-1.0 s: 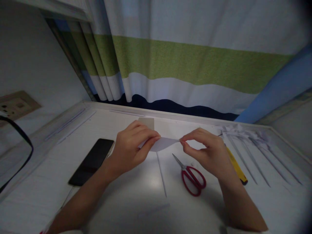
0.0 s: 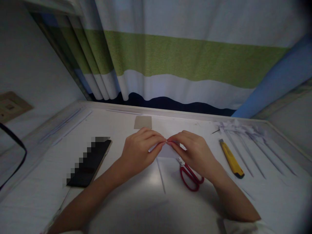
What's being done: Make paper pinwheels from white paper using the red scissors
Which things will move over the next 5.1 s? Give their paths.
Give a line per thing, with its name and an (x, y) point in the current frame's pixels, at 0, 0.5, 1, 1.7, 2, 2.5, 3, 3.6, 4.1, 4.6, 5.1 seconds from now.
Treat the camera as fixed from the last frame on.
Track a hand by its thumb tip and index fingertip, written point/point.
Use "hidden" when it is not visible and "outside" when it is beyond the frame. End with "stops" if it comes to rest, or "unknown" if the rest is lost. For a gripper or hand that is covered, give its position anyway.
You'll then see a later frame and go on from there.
white paper sheet: (167, 151) (169, 148) (174, 143) (167, 142) (166, 144) (157, 142) (163, 150) (162, 157) (191, 162) (185, 168) (160, 161)
left hand: (163, 145)/(166, 142) (161, 145)/(164, 143) (153, 137)/(155, 136) (161, 143)/(162, 141) (162, 144)/(163, 143) (145, 135)/(149, 133) (151, 145)/(159, 142) (156, 151)/(160, 149) (142, 149)/(144, 147) (157, 152)/(161, 141) (156, 139)/(158, 141)
right hand: (171, 144)/(168, 143) (174, 144)/(169, 144) (187, 138)/(182, 138) (174, 141)/(167, 139) (172, 144)/(168, 143) (177, 137)/(173, 137) (171, 152)/(166, 141) (168, 150)/(161, 145) (215, 161)/(205, 154) (204, 156)/(194, 154) (167, 155)/(164, 140)

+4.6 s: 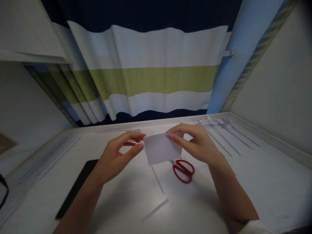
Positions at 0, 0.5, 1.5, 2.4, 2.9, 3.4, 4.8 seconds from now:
white paper sheet: (162, 148) (147, 153) (157, 147) (151, 163) (149, 169) (148, 170) (155, 167)
left hand: (142, 144)/(145, 137) (142, 138)/(144, 141) (146, 136)/(148, 135) (149, 150)/(151, 154) (150, 150)/(150, 158) (150, 148)/(147, 158) (149, 143)/(148, 152)
right hand: (171, 136)/(166, 137) (151, 146)/(147, 136) (158, 133)/(154, 126) (154, 151)/(151, 151) (154, 152)/(152, 155) (152, 148)/(154, 156) (154, 143)/(155, 150)

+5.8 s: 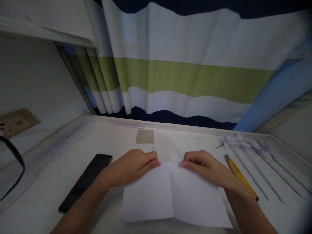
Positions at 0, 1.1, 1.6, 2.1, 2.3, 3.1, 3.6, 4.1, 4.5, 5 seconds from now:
white paper sheet: (173, 193) (173, 194) (173, 188) (180, 171) (181, 169) (163, 140) (170, 141) (170, 139) stops
left hand: (159, 162)/(153, 169) (159, 161)/(152, 170) (158, 159)/(152, 168) (154, 148)/(153, 153) (155, 148)/(151, 154) (138, 128)/(138, 137) (144, 132)/(147, 136) (140, 131)/(138, 141) stops
right hand: (180, 163)/(191, 174) (180, 162)/(190, 172) (182, 159)/(192, 169) (190, 151)/(198, 163) (194, 146)/(201, 159) (194, 138)/(192, 144) (201, 132)/(195, 138) (200, 132)/(198, 142) stops

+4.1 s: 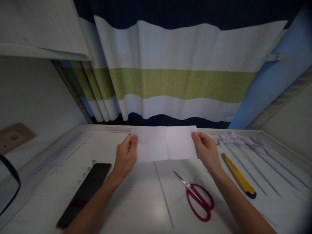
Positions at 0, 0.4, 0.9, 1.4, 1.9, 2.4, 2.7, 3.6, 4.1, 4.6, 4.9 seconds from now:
white paper sheet: (166, 143) (166, 143) (165, 143) (164, 143) (165, 143) (165, 143) (136, 135) (138, 137) (141, 141) (143, 143) (153, 147)
white paper square: hidden hidden hidden hidden hidden hidden (214, 122) (189, 148) (186, 152) stops
left hand: (136, 137)/(135, 147) (137, 137)/(136, 147) (136, 137)/(135, 148) (136, 137)/(136, 147) (136, 137)/(135, 147) (137, 137)/(135, 148) (126, 133)/(127, 144) (124, 131)/(126, 140) (129, 133)/(130, 137) (132, 135)/(133, 137) (142, 140)/(143, 143)
right hand: (193, 134)/(193, 143) (194, 133)/(193, 142) (193, 133)/(191, 142) (190, 134)/(190, 142) (192, 133)/(190, 142) (192, 133)/(191, 141) (202, 129)/(200, 137) (188, 139)/(188, 136) (188, 142)/(188, 139) unknown

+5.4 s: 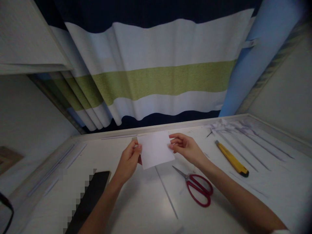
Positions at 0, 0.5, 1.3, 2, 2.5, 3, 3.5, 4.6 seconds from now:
white paper sheet: (156, 149) (152, 147) (149, 157) (153, 167) (156, 174) (159, 185) (156, 194) (157, 201)
left hand: (143, 146)/(144, 146) (146, 147)/(148, 142) (142, 145)/(148, 145) (150, 150)/(153, 147) (155, 155)/(152, 150) (157, 160)/(158, 160) (159, 170)/(164, 165) (162, 174)/(168, 168)
right hand: (169, 146)/(168, 139) (172, 150)/(162, 144) (162, 179)/(153, 177) (162, 175)/(157, 155) (159, 171)/(158, 157) (162, 165)/(158, 155) (158, 164)/(159, 165) (161, 167)/(159, 168)

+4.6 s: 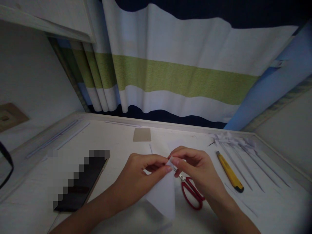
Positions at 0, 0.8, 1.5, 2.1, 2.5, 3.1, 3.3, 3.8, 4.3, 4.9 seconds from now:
white paper sheet: (164, 192) (165, 198) (169, 195) (170, 196) (171, 194) (164, 176) (168, 179) (165, 174) (173, 178) (171, 174)
left hand: (171, 168)/(178, 163) (172, 172)/(177, 167) (173, 171)/(174, 161) (173, 173)/(175, 159) (173, 172)/(173, 162) (166, 159)/(165, 154) (167, 160)/(164, 154) (165, 154)/(160, 148) (167, 160)/(163, 163) (165, 160)/(160, 161)
right hand: (172, 160)/(170, 161) (171, 159)/(171, 163) (170, 156)/(170, 158) (169, 157)/(171, 159) (170, 155)/(174, 160) (165, 153)/(166, 155) (165, 155)/(168, 156) (165, 153)/(167, 157) (165, 156)/(169, 159) (165, 158)/(169, 161)

